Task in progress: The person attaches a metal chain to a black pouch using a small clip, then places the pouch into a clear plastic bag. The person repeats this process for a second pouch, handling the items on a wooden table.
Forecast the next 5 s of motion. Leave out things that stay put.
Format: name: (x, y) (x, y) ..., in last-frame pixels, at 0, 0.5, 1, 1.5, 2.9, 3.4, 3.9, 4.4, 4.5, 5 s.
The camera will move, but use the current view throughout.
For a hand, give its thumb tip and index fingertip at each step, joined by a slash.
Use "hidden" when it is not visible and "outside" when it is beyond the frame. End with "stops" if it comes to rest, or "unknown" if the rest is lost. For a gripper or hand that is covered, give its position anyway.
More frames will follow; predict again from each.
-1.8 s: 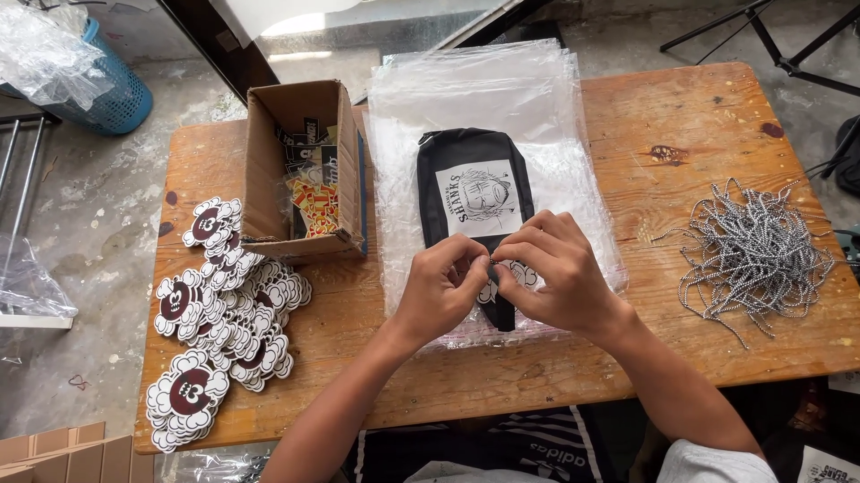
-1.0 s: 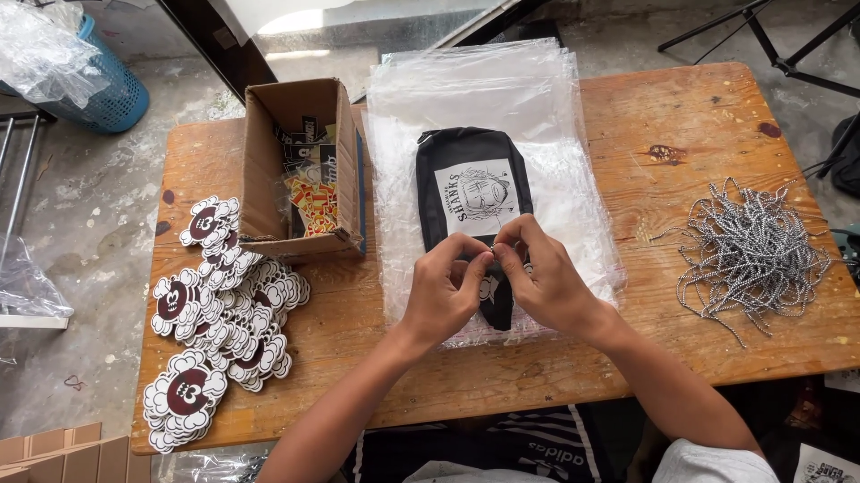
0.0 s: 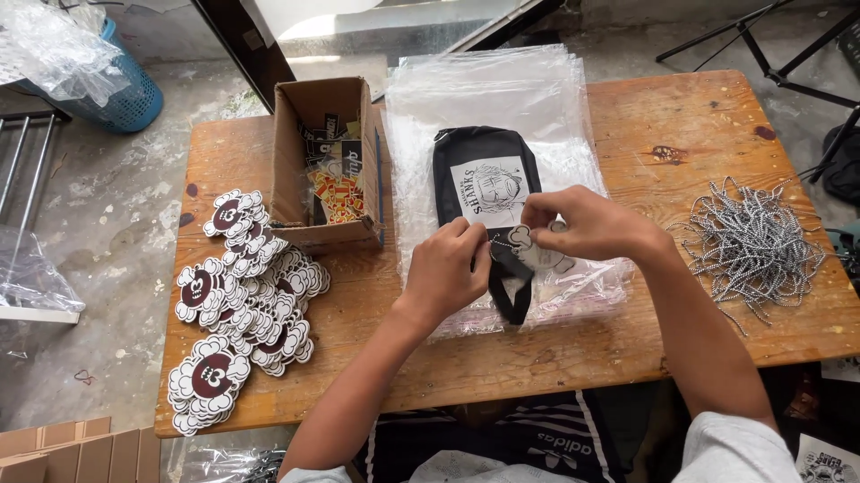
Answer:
black pouch with white printed patch: (489, 204) (487, 208) (488, 207) (523, 193) (636, 339) (607, 334) (553, 222) (544, 163) (544, 164) (539, 177)
maroon and white hang tag with string: (543, 247) (520, 226) (498, 226) (541, 224) (683, 341) (630, 332) (577, 224) (559, 165) (560, 165) (561, 182)
clear plastic bag: (497, 185) (497, 185) (497, 185) (497, 185) (494, 189) (511, 192) (518, 192) (518, 191) (519, 190) (510, 196)
left hand: (487, 247)/(482, 246) (469, 228)/(459, 223) (467, 223)/(430, 196) (520, 215)/(473, 196) (498, 266)/(491, 269) (537, 262)/(529, 264) (559, 263)/(556, 263) (544, 262)/(542, 263) (534, 261)/(533, 260) (473, 320)/(483, 290)
right hand: (531, 239)/(532, 232) (525, 230)/(511, 237) (533, 238)/(543, 201) (606, 225)/(624, 198) (730, 382)/(684, 347) (671, 377)/(634, 357) (583, 264)/(572, 238) (565, 192)/(555, 189) (569, 197)/(560, 200) (551, 237)/(556, 236)

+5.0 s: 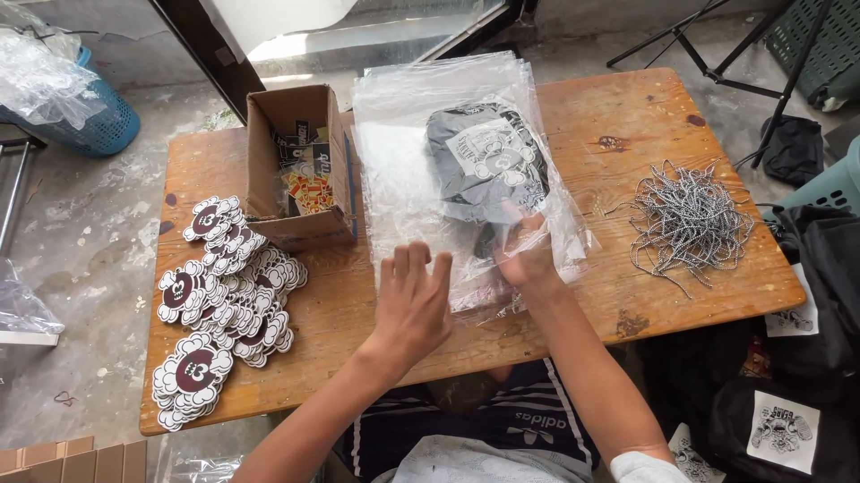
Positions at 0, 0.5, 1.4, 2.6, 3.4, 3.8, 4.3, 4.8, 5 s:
maroon and white hang tag with string: (508, 166) (504, 178) (495, 182) hidden hidden hidden (498, 186) stops
black sticker with white lettering: hidden hidden hidden hidden hidden (419, 158) (488, 264) (476, 168) (477, 159)
left hand: (437, 299)/(443, 269) (402, 296)/(409, 288) (480, 244)/(473, 187) (335, 224)/(322, 197) (335, 220)/(319, 196) (451, 291)/(445, 247) (465, 237)/(474, 224) (474, 248)/(482, 239) (448, 277)/(474, 238)
right hand: (503, 218)/(507, 216) (506, 243)/(527, 233) (474, 236)/(475, 182) (292, 147)/(295, 144) (264, 116)/(282, 126) (426, 119)/(424, 118) (507, 294)/(494, 265) (485, 194)/(501, 167) (461, 246)/(503, 179)

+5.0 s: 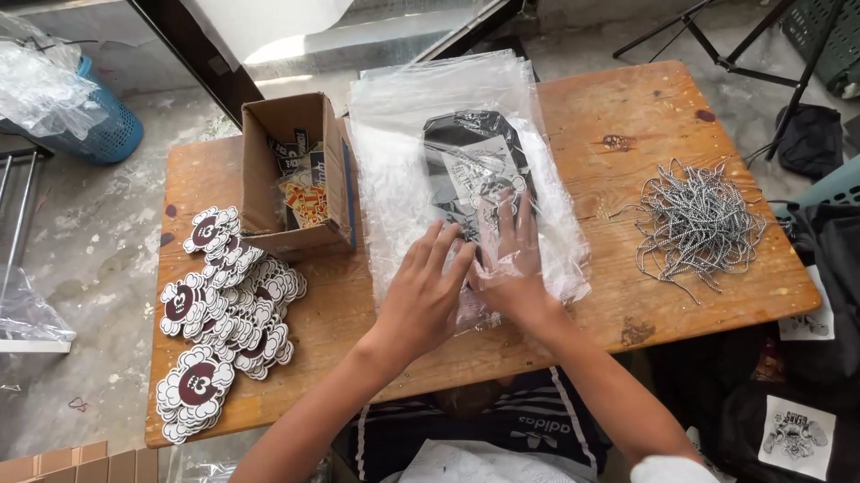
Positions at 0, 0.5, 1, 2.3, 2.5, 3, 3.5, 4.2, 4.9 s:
black pouch with white printed patch: (478, 177) (478, 177) (478, 177) (477, 186) (479, 182) (475, 180) (511, 161) outside outside
clear plastic bag: (464, 185) (461, 196) (458, 194) (452, 165) (454, 163) (453, 162) (561, 112) outside outside
left hand: (445, 290)/(469, 251) (402, 329)/(414, 291) (382, 333)/(427, 284) (394, 235)/(393, 216) (437, 262)/(470, 222) (452, 234)/(471, 202) (389, 246)/(358, 200) outside outside
right hand: (458, 256)/(501, 188) (580, 308)/(576, 296) (572, 281)/(545, 262) (536, 187)/(540, 217) (537, 184)/(539, 214) (496, 232)/(490, 192) (571, 175)/(572, 157) outside outside

